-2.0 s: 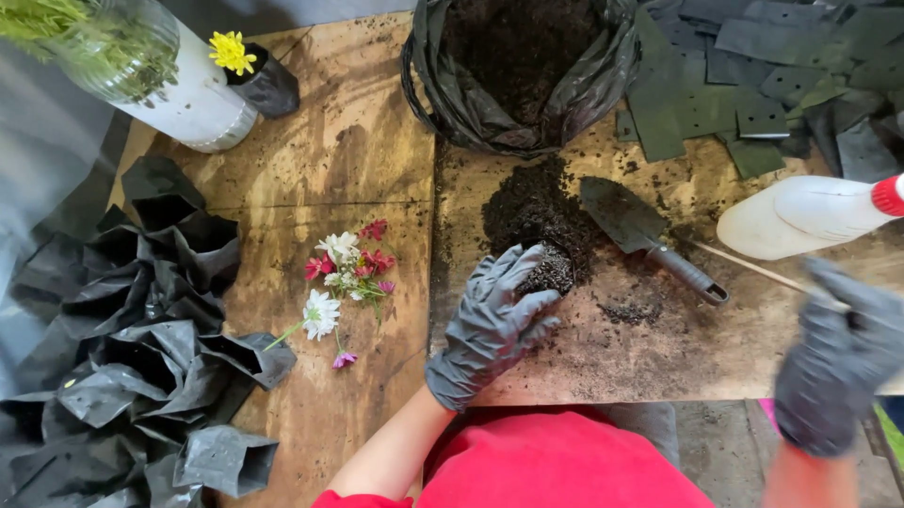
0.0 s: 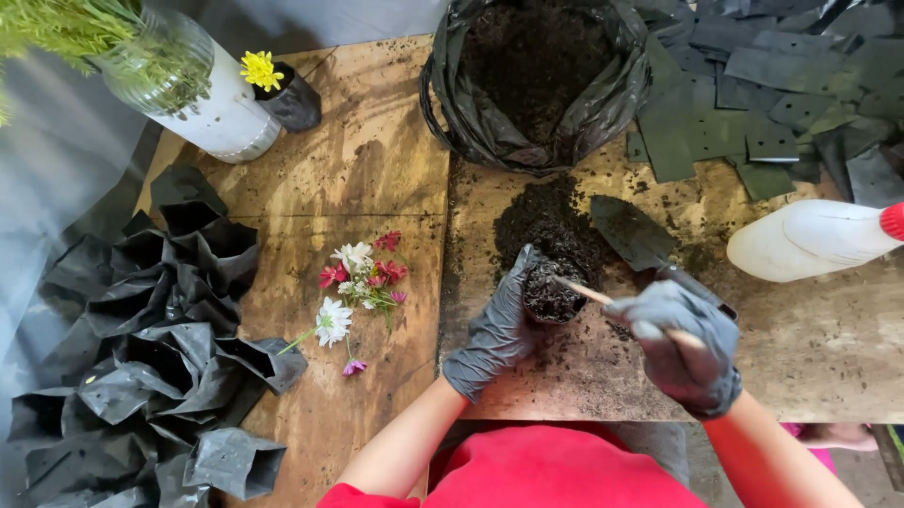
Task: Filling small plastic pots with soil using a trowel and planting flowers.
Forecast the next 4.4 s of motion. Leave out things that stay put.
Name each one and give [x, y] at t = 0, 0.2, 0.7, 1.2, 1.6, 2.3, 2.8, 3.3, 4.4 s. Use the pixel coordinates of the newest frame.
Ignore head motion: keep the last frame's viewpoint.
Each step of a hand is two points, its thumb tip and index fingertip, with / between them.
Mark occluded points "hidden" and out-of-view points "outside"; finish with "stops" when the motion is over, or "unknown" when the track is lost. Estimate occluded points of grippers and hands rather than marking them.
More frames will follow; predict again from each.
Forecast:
wooden stick: [629, 310] [644, 318] [670, 346] [733, 293] [718, 276] [709, 267] stops
garden trowel: [654, 257] [654, 257] [654, 257] [659, 261] [635, 257] stops
white flower with stem: [332, 322] [332, 322] [332, 322] [332, 322] [332, 322] [332, 322] [332, 322] [306, 334] [545, 257]
left hand: [567, 324]/[527, 250] [561, 316]/[541, 249] [550, 327]/[543, 264] [564, 326]/[531, 252] [556, 327]/[526, 257] [555, 276]/[555, 241] [453, 313]/[445, 279] [276, 347]/[292, 316] [558, 275]/[542, 280]
right hand: [648, 329]/[641, 316] [680, 342]/[657, 333] [702, 392]/[680, 365] [735, 330]/[731, 316] [710, 321]/[716, 291] [591, 311]/[585, 261] [627, 311]/[631, 277] [657, 312]/[660, 285] [704, 340]/[703, 315]

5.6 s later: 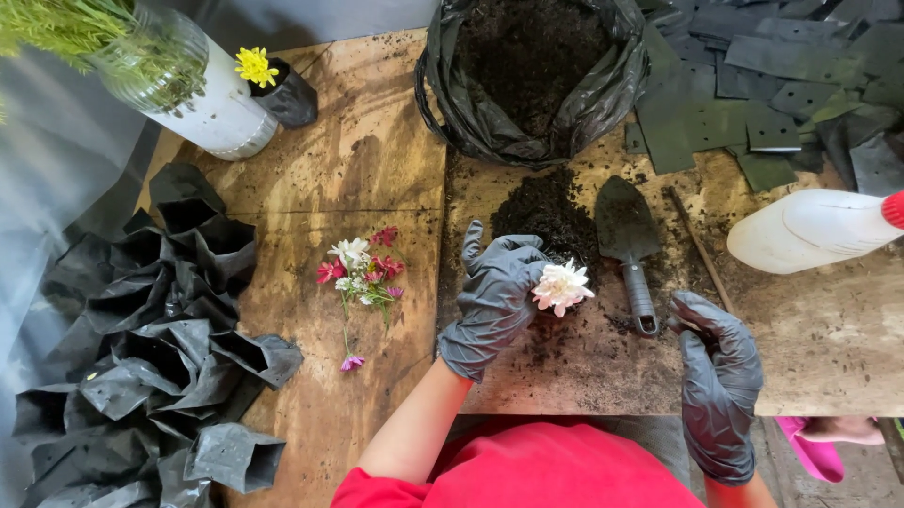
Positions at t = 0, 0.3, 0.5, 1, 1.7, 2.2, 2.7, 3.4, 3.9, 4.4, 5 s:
white spray bottle with red nozzle: [815, 230] [815, 230] [815, 230] [815, 230] [815, 230] [815, 230] [815, 230] [815, 230] [815, 230] [815, 230] [800, 315]
left hand: [558, 279]/[558, 270] [556, 267]/[555, 253] [531, 302]/[538, 251] [552, 314]/[540, 261] [560, 310]/[555, 247] [539, 284]/[556, 254] [559, 286]/[568, 252] [537, 303]/[543, 277] [533, 309]/[536, 274] [550, 313]/[528, 248] [450, 251]/[450, 227]
right hand: [687, 331]/[685, 308] [671, 332]/[671, 301] [610, 328]/[604, 279] [558, 339]/[550, 303] [602, 295]/[586, 265] [636, 304]/[614, 266] [624, 304]/[601, 274] [611, 309]/[578, 274] [598, 316]/[590, 284] [872, 213]/[892, 202] [767, 290]/[758, 274]

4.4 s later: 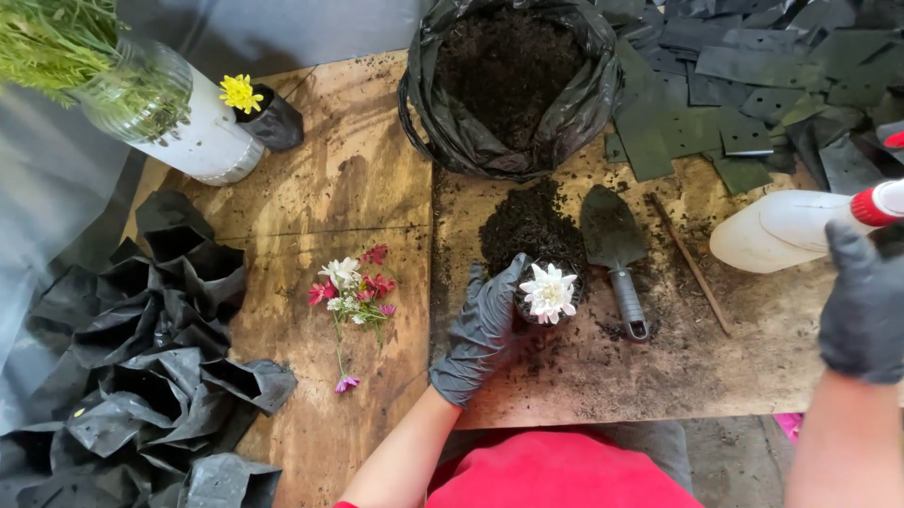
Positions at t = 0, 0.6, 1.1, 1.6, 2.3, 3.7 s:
white spray bottle with red nozzle: [794, 229] [786, 312] [718, 365] [686, 372] [659, 378] [679, 373]
left hand: [543, 322]/[518, 259] [441, 266]/[440, 242] stops
right hand: [845, 211]/[864, 200] [753, 289]/[743, 275] [641, 327]/[635, 312] [619, 345]/[600, 310] [578, 361]/[591, 350] [613, 337]/[601, 308]

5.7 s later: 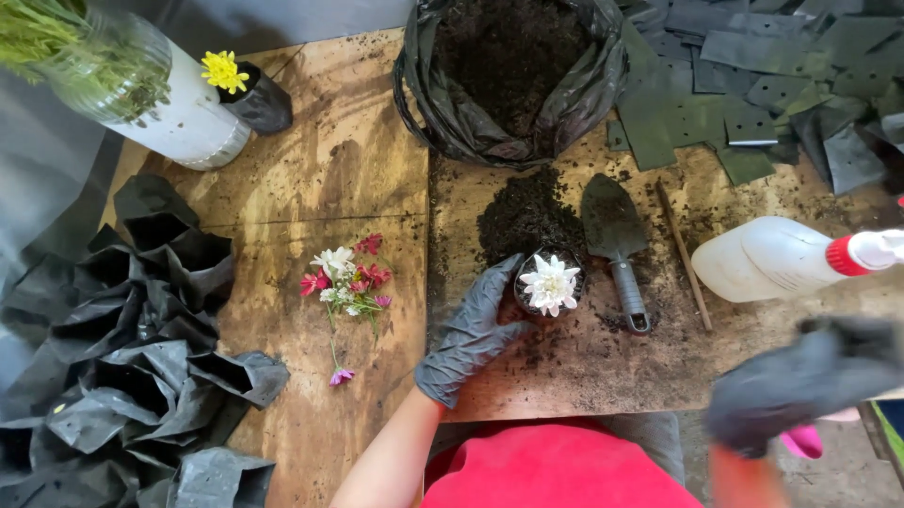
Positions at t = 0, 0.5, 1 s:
small black soil-filled pot: [545, 286] [548, 294] [420, 214]
white flower with stem: [549, 284] [553, 291] [417, 199]
left hand: [533, 321]/[519, 255] [535, 302]/[529, 258] [427, 227]/[405, 188]
right hand: [796, 332]/[799, 338] [563, 323]/[581, 264] [433, 261]/[414, 169]

